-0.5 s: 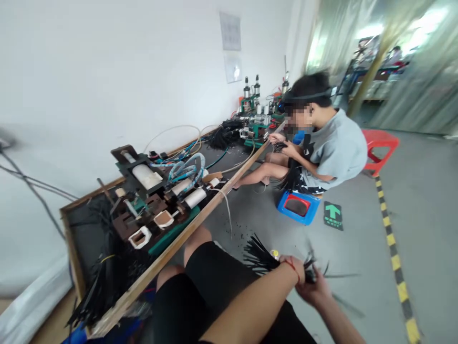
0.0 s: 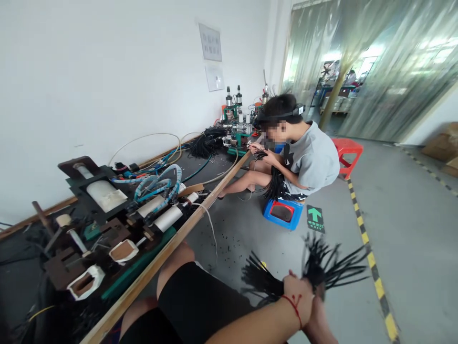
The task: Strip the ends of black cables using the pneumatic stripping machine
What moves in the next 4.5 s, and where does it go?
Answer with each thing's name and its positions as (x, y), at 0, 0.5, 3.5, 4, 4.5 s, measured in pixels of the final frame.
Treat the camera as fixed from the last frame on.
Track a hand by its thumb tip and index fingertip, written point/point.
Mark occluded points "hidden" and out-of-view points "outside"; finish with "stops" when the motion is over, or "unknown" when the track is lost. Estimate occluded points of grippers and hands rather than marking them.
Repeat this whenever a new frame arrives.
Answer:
bundle of black cables: (304, 280) (298, 268) hidden (197, 151) (197, 151)
bundle of black cables: (39, 308) (39, 308) (39, 308) (39, 308) (22, 319)
left hand: (336, 291)/(330, 274) (269, 298)/(269, 273) unknown

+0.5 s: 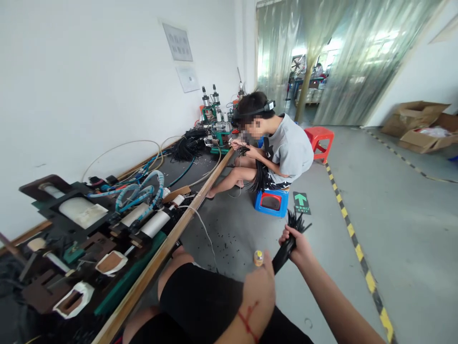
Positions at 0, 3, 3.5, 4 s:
bundle of black cables: (286, 248) hidden (178, 154) (178, 154)

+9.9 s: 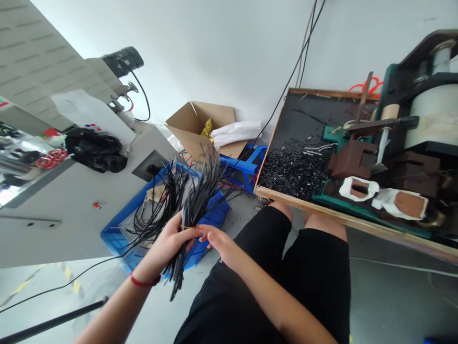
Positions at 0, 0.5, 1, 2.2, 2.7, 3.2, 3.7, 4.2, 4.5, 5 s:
bundle of black cables: (188, 220) (212, 256) (220, 239) (220, 243) (210, 237) (218, 255) (211, 269) (243, 232) (266, 217) (275, 211)
left hand: (201, 229)/(194, 228) (211, 275)/(212, 270) (216, 255)/(219, 252) (214, 252)/(212, 244) (213, 248)/(208, 245) (212, 271)/(210, 264) (173, 340)/(188, 317) (255, 262)/(253, 262) (273, 254)/(268, 254) (289, 231)/(281, 248)
right hand: (202, 229)/(199, 226) (217, 223)/(213, 227) (221, 223)/(217, 226) unknown

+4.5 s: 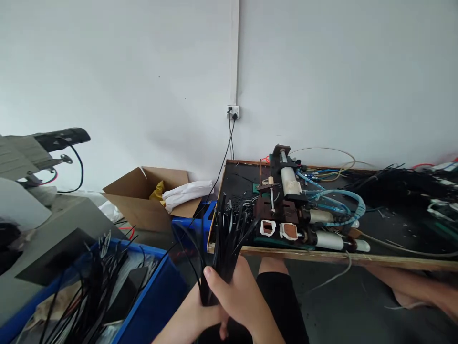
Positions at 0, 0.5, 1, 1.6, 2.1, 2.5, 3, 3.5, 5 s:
bundle of black cables: (220, 272) (228, 265) (211, 255) (205, 247) (212, 246) (214, 247) (212, 249) hidden (218, 254)
single black cable: hidden (247, 245) (273, 249) (271, 253) (274, 252) (274, 251) (274, 253) hidden hidden
left hand: (231, 313)/(227, 316) (242, 282)/(241, 307) (236, 265)/(231, 272) (234, 265)/(225, 271) (242, 267)/(233, 273) stops
right hand: (208, 269)/(204, 263) (244, 250)/(235, 264) (273, 251)/(261, 264) (273, 252)/(268, 268) (277, 249)/(272, 267) (277, 249)/(272, 265) (276, 251)/(271, 267) (244, 279)/(245, 290) (271, 247)/(266, 253)

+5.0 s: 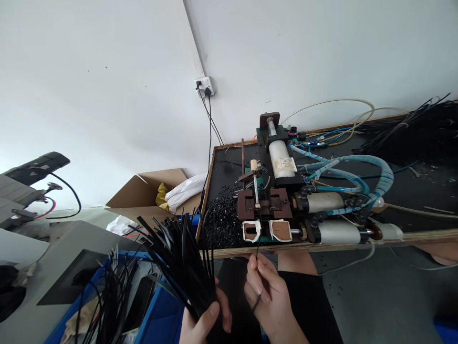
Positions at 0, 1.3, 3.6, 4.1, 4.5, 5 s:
bundle of black cables: (192, 277) hidden hidden (195, 275) (203, 283) (214, 293)
right hand: (256, 259)/(252, 266) (259, 259)/(253, 262) (264, 253)/(265, 267) (264, 252)/(263, 266) (234, 288)/(245, 306) (237, 280)/(241, 309)

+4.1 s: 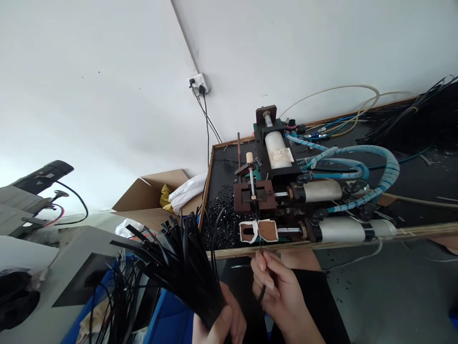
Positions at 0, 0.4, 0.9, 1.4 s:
bundle of black cables: (193, 279) (202, 287) (213, 296) (184, 283)
single black cable: hidden hidden (238, 278) (263, 266)
right hand: (262, 253)/(261, 268) (235, 289)/(246, 307) (234, 284)/(240, 314) (261, 255)/(257, 278)

